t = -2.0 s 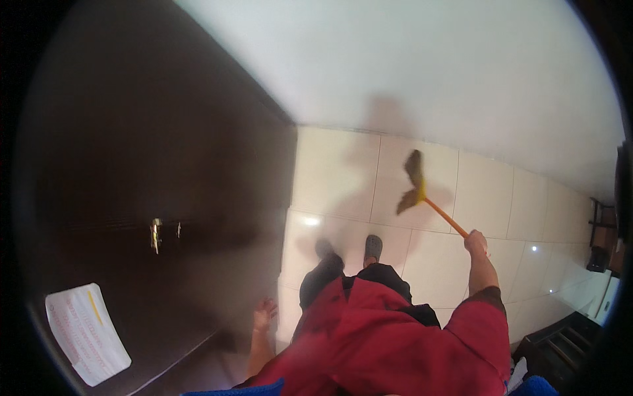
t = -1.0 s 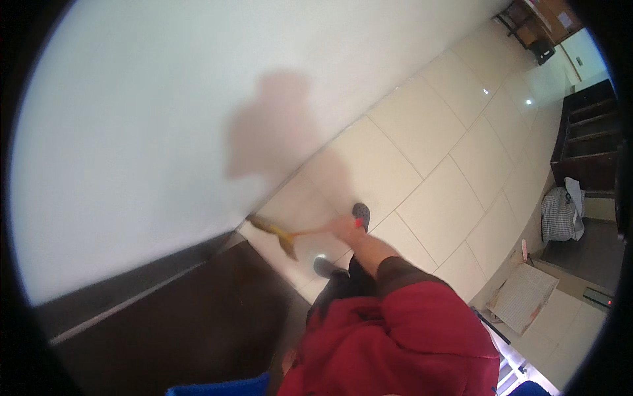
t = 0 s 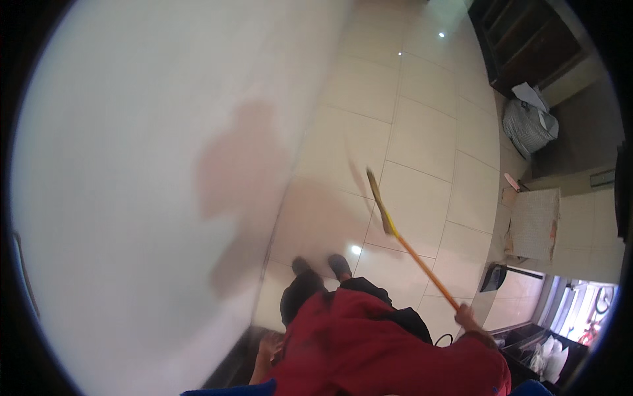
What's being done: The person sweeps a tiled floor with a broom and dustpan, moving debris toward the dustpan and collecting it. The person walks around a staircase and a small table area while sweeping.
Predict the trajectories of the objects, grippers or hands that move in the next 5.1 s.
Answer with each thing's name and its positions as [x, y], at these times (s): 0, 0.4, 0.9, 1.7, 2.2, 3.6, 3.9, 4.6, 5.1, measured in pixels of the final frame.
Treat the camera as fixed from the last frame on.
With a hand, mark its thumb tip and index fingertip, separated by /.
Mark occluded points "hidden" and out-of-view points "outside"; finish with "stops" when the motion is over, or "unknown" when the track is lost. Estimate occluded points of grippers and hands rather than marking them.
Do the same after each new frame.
grass broom with orange handle: [404, 243] [398, 321] [388, 196] [366, 349] [427, 226] [476, 245] [509, 211] [508, 198] [526, 256]
left hand: [278, 333]/[276, 331] [257, 266]/[254, 260] [251, 250]/[251, 245] [282, 220]/[281, 216] [310, 165]/[307, 161] [436, 166]/[431, 163] [445, 167]/[439, 165] [480, 140]/[476, 137] [520, 197]/[518, 194]
right hand: [456, 314]/[460, 312] [403, 346]/[408, 346] [391, 238]/[392, 241] [359, 355]/[357, 354] [407, 230]/[408, 233] [459, 244]/[458, 243] [495, 245]/[493, 242] [499, 214]/[498, 214] [517, 287]/[513, 284]

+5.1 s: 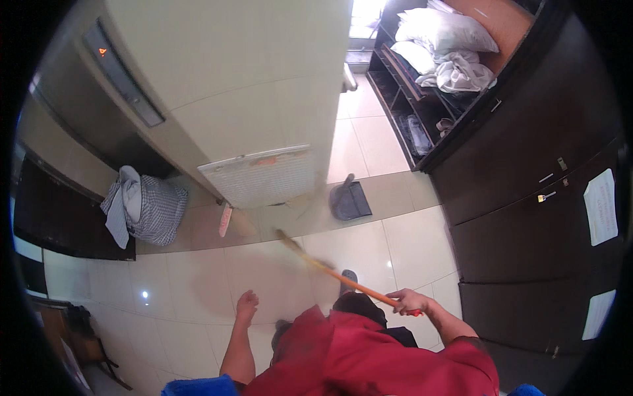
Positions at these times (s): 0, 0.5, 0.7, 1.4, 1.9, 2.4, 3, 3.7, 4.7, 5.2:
grass broom with orange handle: [336, 275] [431, 215] [429, 190] [394, 135] [392, 113] [389, 103] [374, 71] [354, 62] [335, 72] [363, 95]
black long-handled dustpan: [349, 200] [349, 200] [349, 200] [346, 199] [343, 201] [340, 216] [342, 207] [356, 194] [362, 200] [362, 209]
left hand: [256, 298]/[251, 291] [316, 219]/[309, 217] [333, 194]/[324, 194] [344, 201]/[338, 200] [347, 218]/[341, 218] [347, 236]/[344, 240] [377, 225]/[380, 226] [403, 208]/[401, 207] [427, 207]/[421, 209] [414, 229]/[409, 231]
right hand: [396, 312]/[387, 298] [444, 248]/[442, 243] [440, 221]/[440, 217] [410, 150]/[408, 150] [398, 129]/[398, 129] [403, 117]/[401, 118] [378, 84]/[377, 84] [366, 72]/[364, 72] [356, 78]/[352, 78] [403, 81]/[395, 85]

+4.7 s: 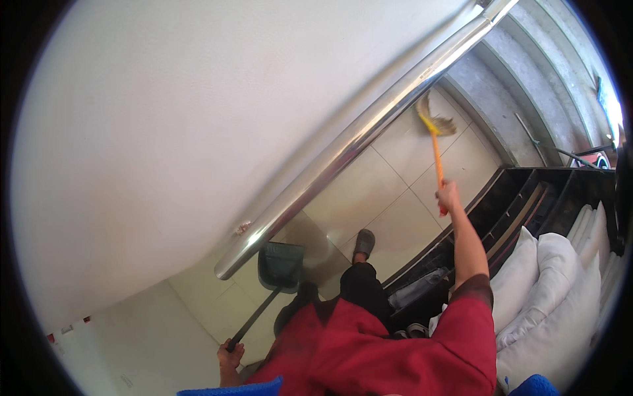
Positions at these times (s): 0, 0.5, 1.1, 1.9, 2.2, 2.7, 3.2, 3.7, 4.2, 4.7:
grass broom with orange handle: [436, 150] [371, 242] [350, 234] [377, 216] [309, 256] [238, 276] [251, 275] [202, 241] [155, 194] [161, 208]
black long-handled dustpan: [280, 268] [280, 271] [254, 291] [244, 292] [238, 288] [218, 300] [210, 297] [190, 281] [169, 257] [155, 249]
left hand: [224, 342]/[229, 337] [231, 329]/[235, 325] [228, 336]/[231, 332] [223, 346]/[226, 342] [223, 343]/[225, 339] [212, 343]/[215, 339] [205, 336]/[208, 333] [186, 323]/[188, 320] [160, 297]/[164, 294] [148, 284]/[152, 282]
right hand: [439, 195]/[441, 186] [415, 305]/[415, 288] [369, 278]/[371, 274] [380, 256]/[380, 254] [329, 301]/[331, 297] [259, 304]/[260, 300] [272, 319]/[274, 321] [207, 253]/[209, 253] [165, 220]/[168, 217] [161, 218]/[163, 219]

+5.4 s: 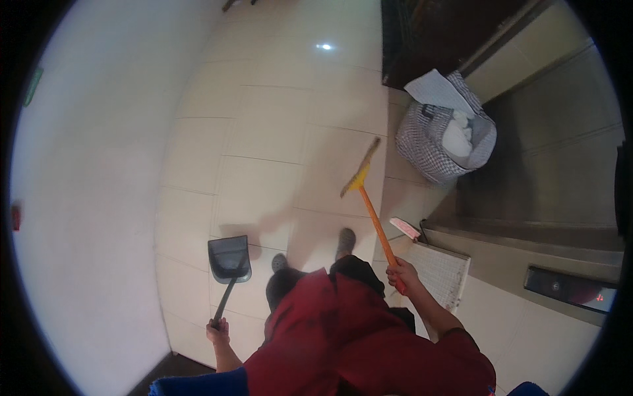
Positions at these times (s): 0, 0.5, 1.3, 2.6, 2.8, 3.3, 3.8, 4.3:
grass broom with orange handle: [366, 199] [417, 205] [391, 79] [221, 122] [231, 164] [301, 46] [287, 5] [151, 140]
black long-handled dustpan: [229, 260] [265, 243] [231, 161] [325, 203] [323, 200] [316, 187] [302, 169] [272, 175]
left hand: [208, 322]/[210, 317] [207, 299]/[210, 297] [194, 250]/[199, 246] [381, 268]/[378, 262] [401, 265]/[397, 259] [404, 235]/[398, 234] [380, 219]/[377, 217] [346, 227]/[342, 225]
right hand: [388, 265]/[387, 260] [410, 222]/[412, 223] [412, 110]/[411, 112] [302, 76]/[300, 78] [278, 116]/[277, 118] [350, 19]/[349, 20] outside [205, 78]/[202, 84]

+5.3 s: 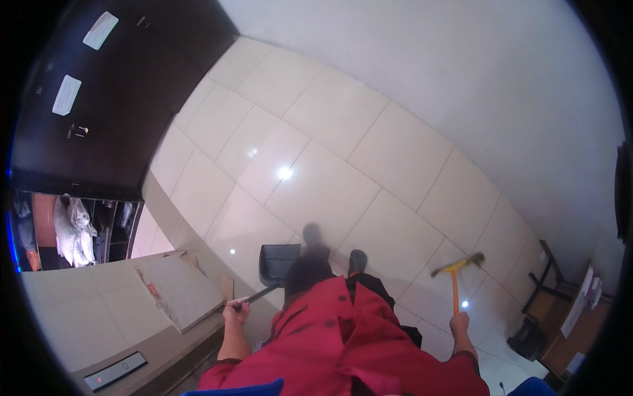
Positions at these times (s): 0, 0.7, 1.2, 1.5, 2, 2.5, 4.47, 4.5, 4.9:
grass broom with orange handle: [455, 282] [280, 131] [414, 217] [453, 230] [301, 87] [323, 96] [471, 160] [477, 167] [511, 224]
black long-handled dustpan: [279, 265] [258, 203] [249, 184] [257, 184] [264, 172] [239, 125] [320, 81] [326, 83] [388, 99]
left hand: [232, 302]/[238, 301] [206, 250]/[211, 249] [205, 228]/[209, 227] [208, 221]/[212, 220] [209, 199]/[214, 199] [193, 162]/[198, 163] [257, 67]/[261, 70] [261, 67]/[266, 70] [317, 55]/[321, 57]
right hand: [454, 315]/[456, 317] [320, 157]/[323, 159] [438, 266]/[442, 271] [456, 265]/[459, 269] [347, 128]/[351, 129] [356, 126]/[361, 131] [484, 206]/[483, 210] [489, 215]/[487, 219] [493, 265]/[491, 268]

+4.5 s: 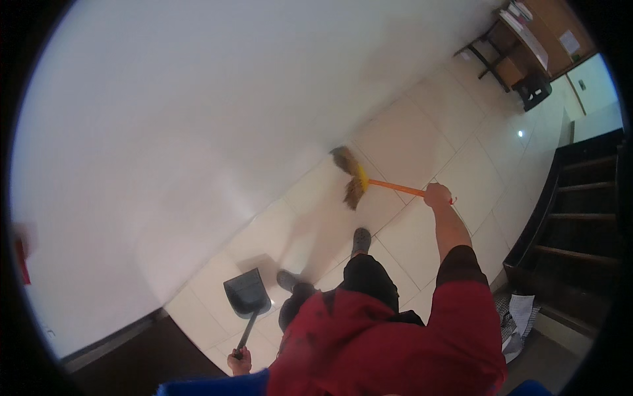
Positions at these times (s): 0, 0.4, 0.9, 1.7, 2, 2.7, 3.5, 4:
grass broom with orange handle: [377, 182] [445, 164] [390, 186] [489, 135] [490, 111] [484, 112] [479, 72] [487, 57]
black long-handled dustpan: [247, 294] [275, 239] [301, 213] [356, 177] [379, 153] [410, 128] [439, 98] [439, 95]
left hand: [229, 351]/[232, 348] [224, 308]/[228, 305] [239, 255]/[243, 255] [301, 218]/[307, 219] [326, 182]/[332, 182] [383, 143]/[389, 141] [416, 102]/[419, 109] [430, 106]/[430, 107]
right hand: [430, 196]/[431, 196] [473, 211]/[474, 211] [435, 197]/[436, 196] [514, 162]/[514, 164] [514, 154]/[515, 158] [515, 142]/[514, 145] [505, 98]/[507, 103] [512, 83]/[513, 87]

